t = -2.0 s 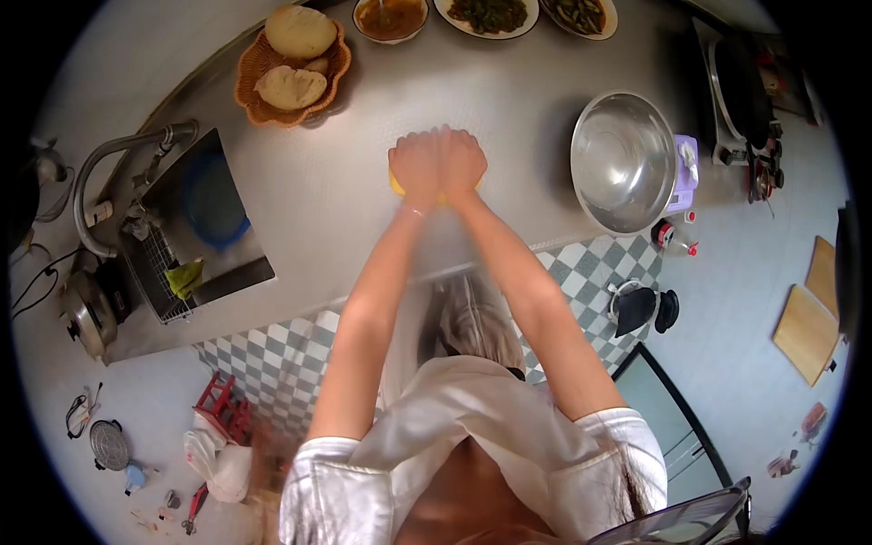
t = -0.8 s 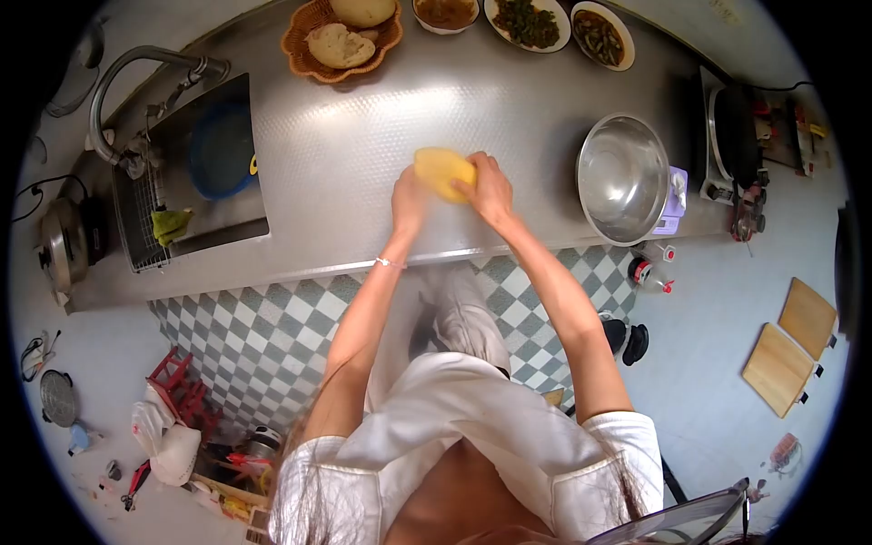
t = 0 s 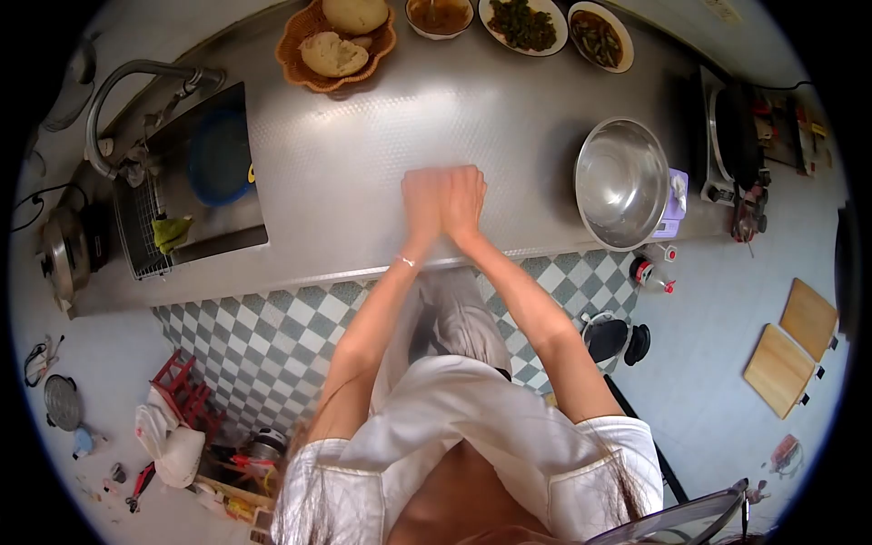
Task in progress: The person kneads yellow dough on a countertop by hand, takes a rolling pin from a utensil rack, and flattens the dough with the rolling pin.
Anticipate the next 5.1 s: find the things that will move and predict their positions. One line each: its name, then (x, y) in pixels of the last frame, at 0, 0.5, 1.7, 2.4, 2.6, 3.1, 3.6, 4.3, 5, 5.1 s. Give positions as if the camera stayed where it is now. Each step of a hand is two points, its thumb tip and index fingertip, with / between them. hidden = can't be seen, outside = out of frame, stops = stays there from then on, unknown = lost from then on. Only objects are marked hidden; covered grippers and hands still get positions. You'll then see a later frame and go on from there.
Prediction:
yellow dough: (442, 195) (446, 199) (440, 192) (436, 203) (435, 207) (446, 217) (449, 215) (452, 213) (445, 189) (445, 191)
left hand: (446, 176)/(441, 177) (434, 153)/(433, 157) (435, 201)/(428, 195) (437, 180)/(438, 178) (433, 158)/(430, 161) (434, 181)/(432, 194) (451, 187)/(445, 182) (443, 198)/(443, 194) (426, 189)/(421, 173) (434, 199)/(422, 176)
right hand: (440, 175)/(445, 174) (446, 152)/(450, 157) (472, 179)/(463, 176) (436, 185)/(440, 182) (440, 166)/(446, 167) (460, 179)/(452, 188) (456, 184)/(459, 181) (458, 199)/(460, 191) (484, 160)/(475, 161) (475, 157)/(469, 168)

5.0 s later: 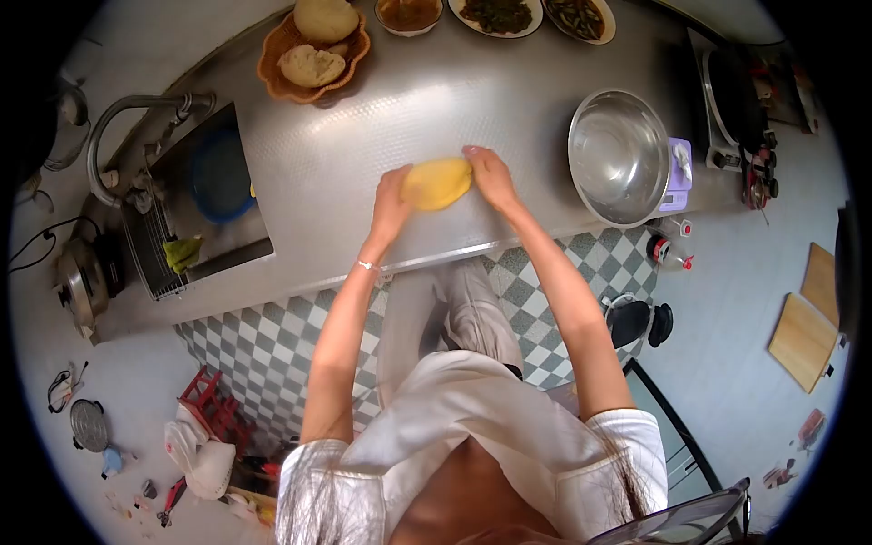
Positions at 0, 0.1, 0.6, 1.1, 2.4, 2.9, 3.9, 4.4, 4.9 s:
yellow dough: (436, 183) (436, 184) (412, 210) (416, 194) (416, 186) (420, 193) (428, 207) (434, 193) (420, 196)
left hand: (416, 184)/(410, 169) (425, 193)/(412, 172) (379, 184)/(384, 181) (385, 145)/(385, 149) (404, 193)/(398, 195) (435, 180)/(433, 178) (426, 200)/(424, 194) (417, 152)/(412, 152) (380, 188)/(384, 175)
right hand: (472, 148)/(465, 151) (463, 147)/(460, 159) (395, 176)/(402, 174) (391, 153)/(399, 158) (443, 177)/(435, 179) (437, 181)/(440, 175) (435, 199)/(435, 193) (444, 156)/(440, 162) (430, 208)/(443, 197)

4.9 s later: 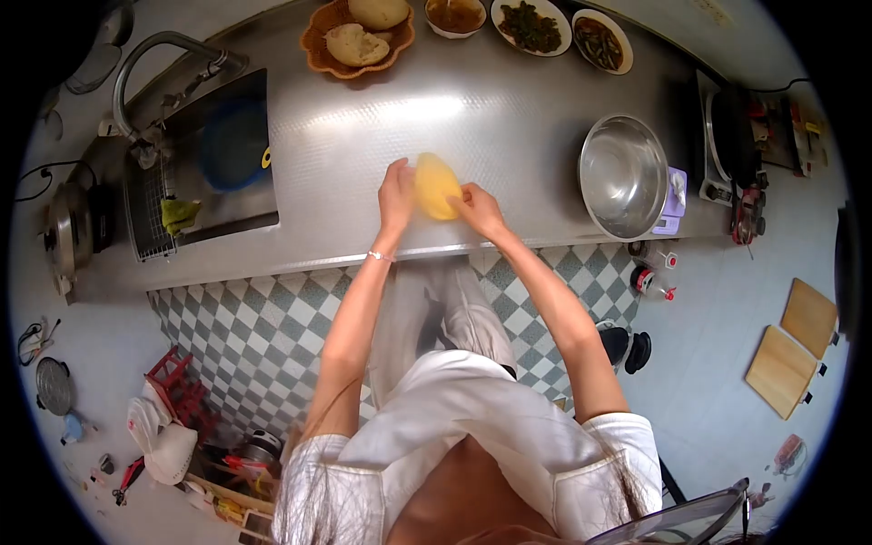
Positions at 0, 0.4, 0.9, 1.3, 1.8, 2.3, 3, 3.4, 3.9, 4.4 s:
yellow dough: (437, 187) (437, 195) (446, 209) (446, 211) (450, 206) (448, 198) (445, 187) (455, 179) stops
left hand: (401, 173)/(406, 162) (408, 164)/(417, 168) (422, 156)/(425, 163) (428, 163)/(431, 169) (439, 154)/(434, 162) (447, 173)/(447, 177) (451, 173)/(439, 168) (440, 205)/(446, 209) (463, 163)/(464, 157) (456, 140)/(449, 150)
right hand: (446, 199)/(458, 192) (431, 142)/(434, 158) (433, 150)/(436, 163) (442, 165)/(445, 176) (446, 154)/(450, 160) (454, 174)/(452, 173) (463, 205)/(452, 212) (468, 153)/(459, 153) (460, 164)/(465, 160) (456, 131)/(457, 145)

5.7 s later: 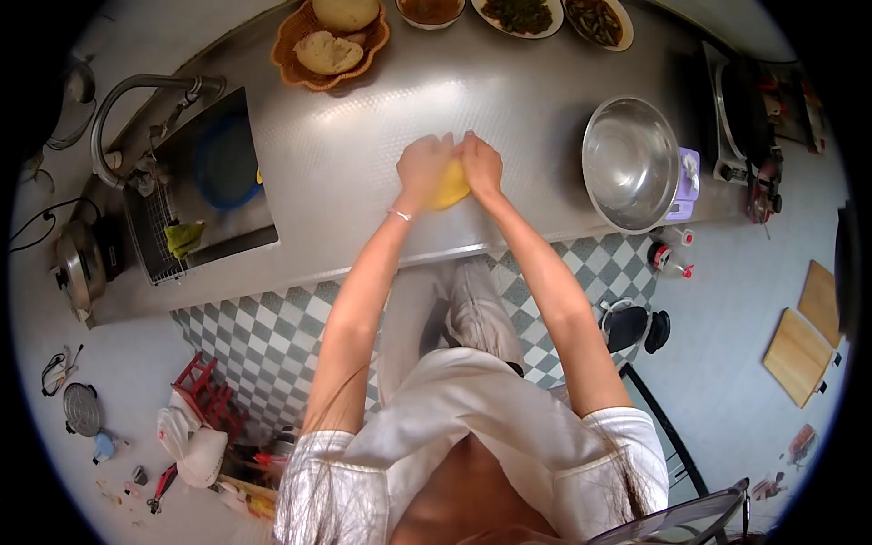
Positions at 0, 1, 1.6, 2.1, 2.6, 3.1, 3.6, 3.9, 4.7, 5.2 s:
yellow dough: (448, 183) (432, 177) (438, 187) (428, 197) (419, 206) (419, 198) (432, 205) (441, 210) (424, 194) (432, 195)
left hand: (445, 146)/(440, 158) (406, 162)/(400, 153) (414, 218)/(415, 217) (441, 179)/(438, 180) (428, 148)/(425, 153) (386, 190)/(392, 180) (413, 180)/(414, 177) (410, 174)/(409, 175) (469, 181)/(478, 152) (345, 190)/(354, 182)
right hand: (466, 135)/(457, 149) (475, 162)/(468, 160) (455, 151)/(449, 151) (438, 180)/(438, 186) (434, 158)/(435, 163) (401, 148)/(409, 165) (419, 170)/(418, 165) (417, 156)/(419, 153) (431, 171)/(428, 144) (450, 166)/(455, 152)

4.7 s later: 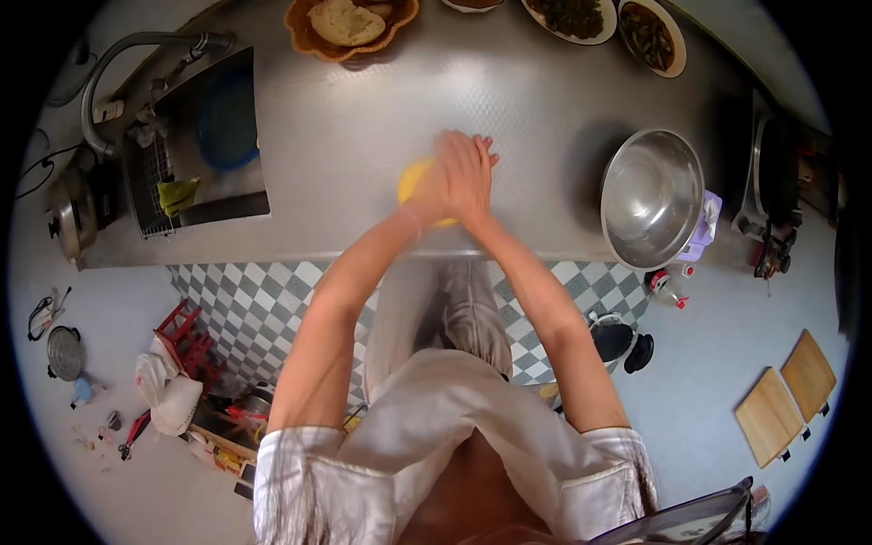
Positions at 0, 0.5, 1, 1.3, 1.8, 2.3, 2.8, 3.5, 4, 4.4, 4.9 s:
yellow dough: (428, 192) (436, 191) (424, 210) (423, 234) (393, 275) (419, 296) (416, 326) (415, 305) (401, 327) (418, 264) (422, 191)
left hand: (478, 185)/(494, 156) (344, 177)/(354, 168) (399, 241)/(410, 237) (381, 219)/(428, 215) (327, 249)/(390, 212) (377, 308)/(393, 244) (396, 339)/(397, 280) (399, 345)/(400, 299) (375, 356)/(383, 307) (399, 277)/(404, 255) (363, 239)/(356, 222)
right hand: (439, 170)/(441, 140) (461, 166)/(470, 150) (427, 214)/(433, 187) (421, 256)/(431, 220) (480, 284)/(467, 227) (432, 295)/(447, 250) (425, 323)/(447, 283) (448, 326)/(446, 280) (428, 351)/(433, 298) (442, 260)/(439, 252) (466, 209)/(480, 182)

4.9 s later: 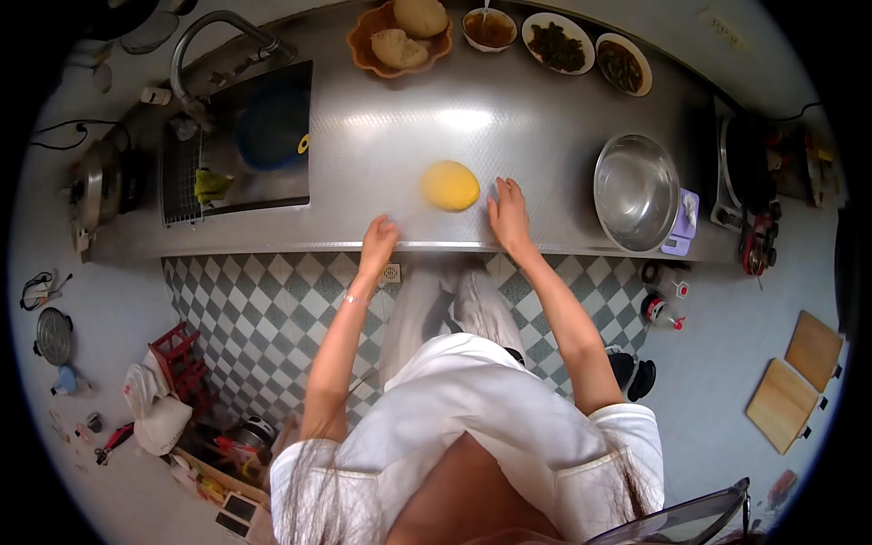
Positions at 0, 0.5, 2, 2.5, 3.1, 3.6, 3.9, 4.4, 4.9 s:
left hand: (396, 226)/(389, 216) (360, 327)/(362, 323) (338, 306)/(343, 299) (266, 291)/(273, 287) (223, 272)/(235, 277) (182, 246)/(182, 243) (168, 222)/(169, 219) (167, 210)/(169, 208) (90, 201)/(98, 186)
right hand: (486, 200)/(497, 178) (428, 204)/(425, 172) (431, 217)/(431, 174) (434, 209)/(457, 181) (137, 134)/(148, 131) unknown

